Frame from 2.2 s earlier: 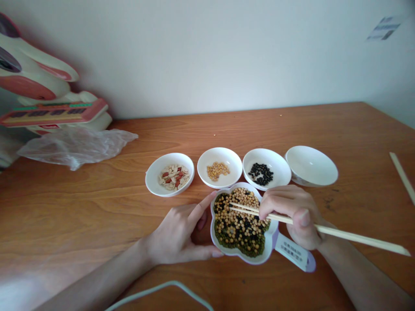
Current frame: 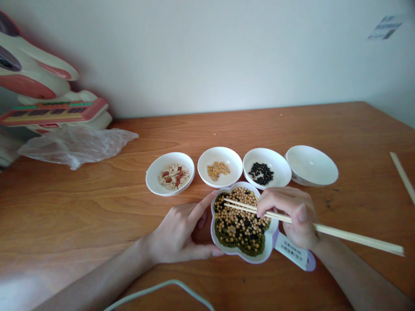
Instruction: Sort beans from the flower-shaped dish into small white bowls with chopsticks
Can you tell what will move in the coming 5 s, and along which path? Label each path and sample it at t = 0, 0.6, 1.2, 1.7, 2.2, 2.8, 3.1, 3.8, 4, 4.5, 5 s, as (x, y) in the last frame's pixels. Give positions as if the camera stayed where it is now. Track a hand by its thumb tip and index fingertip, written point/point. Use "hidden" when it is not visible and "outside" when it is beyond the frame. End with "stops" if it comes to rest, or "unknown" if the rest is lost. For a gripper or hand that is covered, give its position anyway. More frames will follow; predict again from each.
pair of wooden chopsticks: (301, 224) (293, 212) (312, 216) (322, 206) (311, 218) (302, 216) (299, 215) (319, 204) (309, 205) (314, 213) (301, 211)
right hand: (297, 213)/(261, 223) (280, 190)/(257, 214) (310, 191)/(267, 214) (348, 201)/(287, 193) (312, 200)/(271, 222) (300, 202)/(263, 225) (294, 199)/(261, 225) (366, 185)/(284, 203) (326, 186)/(270, 199) (321, 191)/(271, 213) (301, 192)/(265, 221)

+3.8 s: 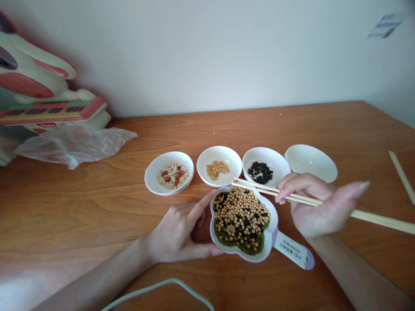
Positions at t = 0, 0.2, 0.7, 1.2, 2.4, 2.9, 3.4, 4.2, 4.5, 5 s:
pair of wooden chopsticks: (318, 203) (308, 204) (313, 212) (300, 210) (303, 209) hidden hidden (309, 212) (310, 210) (320, 208)
right hand: (366, 183)/(284, 202) (326, 185)/(269, 198) (320, 190)/(271, 212) (301, 190)/(265, 220) (301, 186)/(265, 219) unknown

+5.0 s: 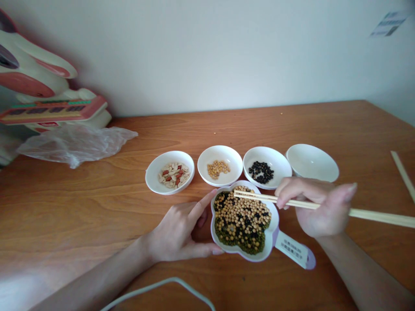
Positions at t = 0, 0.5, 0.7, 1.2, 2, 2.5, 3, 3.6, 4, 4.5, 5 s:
pair of wooden chopsticks: (322, 207) (323, 202) (320, 201) (312, 201) (330, 200) (325, 197) (322, 204) (318, 202) (315, 204) (309, 222) (316, 225)
right hand: (352, 188)/(281, 212) (351, 179)/(283, 205) (328, 178)/(279, 205) (310, 180)/(271, 204) (383, 175)/(296, 198) (350, 170)/(285, 190) (330, 187)/(278, 204) (314, 179)/(275, 203) (313, 184)/(272, 202) (291, 203)/(271, 210) (312, 217)/(275, 213)

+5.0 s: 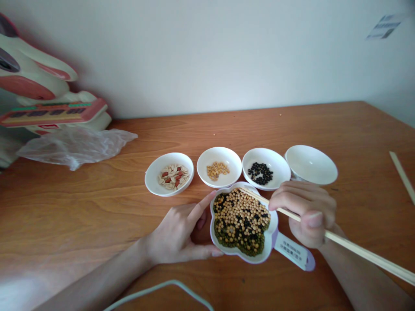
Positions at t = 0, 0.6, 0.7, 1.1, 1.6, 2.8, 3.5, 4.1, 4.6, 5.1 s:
pair of wooden chopsticks: (314, 226) (301, 238) (299, 240) (302, 251) (304, 247) (310, 238) (305, 225) (301, 209) stops
right hand: (310, 218)/(274, 215) (276, 221)/(265, 219) (273, 221)/(263, 220) (285, 243)/(266, 231) (303, 262)/(265, 222) (310, 240)/(263, 215) (301, 217)/(263, 217) (296, 184)/(263, 209) (300, 186)/(264, 211) (296, 184)/(262, 209)

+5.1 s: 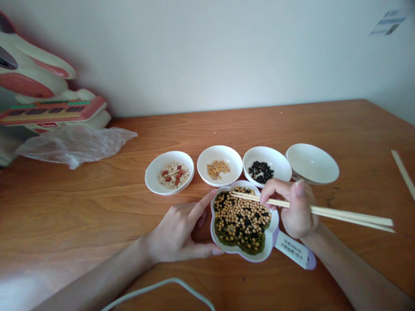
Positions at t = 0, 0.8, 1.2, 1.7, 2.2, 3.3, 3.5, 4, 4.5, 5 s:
pair of wooden chopsticks: (303, 208) (304, 211) (314, 214) (320, 212) (322, 196) (331, 202) (330, 205) (313, 199) (311, 190) (325, 195)
right hand: (298, 183)/(263, 208) (295, 187)/(263, 209) (318, 191)/(270, 214) (348, 193)/(279, 204) (320, 167)/(275, 199) (381, 172)/(294, 202) (385, 183)/(291, 201) (320, 169)/(275, 183) (309, 158)/(282, 196) (321, 158)/(287, 198)

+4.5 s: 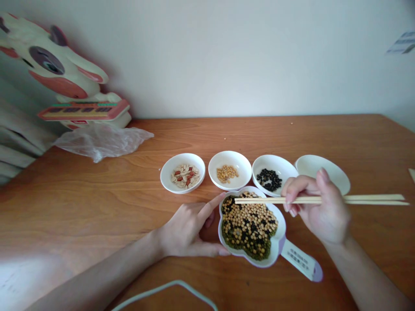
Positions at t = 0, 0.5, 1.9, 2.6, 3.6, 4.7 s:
pair of wooden chopsticks: (321, 200) (334, 207) (324, 197) (304, 206) (311, 200) (304, 214)
left hand: (228, 255)/(226, 192) (227, 255)/(225, 194) (228, 259)/(224, 194) (232, 258)/(228, 193) (234, 263)/(225, 204) (219, 193)/(213, 180)
right hand: (320, 170)/(291, 204) (332, 171)/(297, 206) (323, 165)/(295, 202) (296, 177)/(272, 210) (298, 174)/(278, 209) (307, 203)/(273, 203)

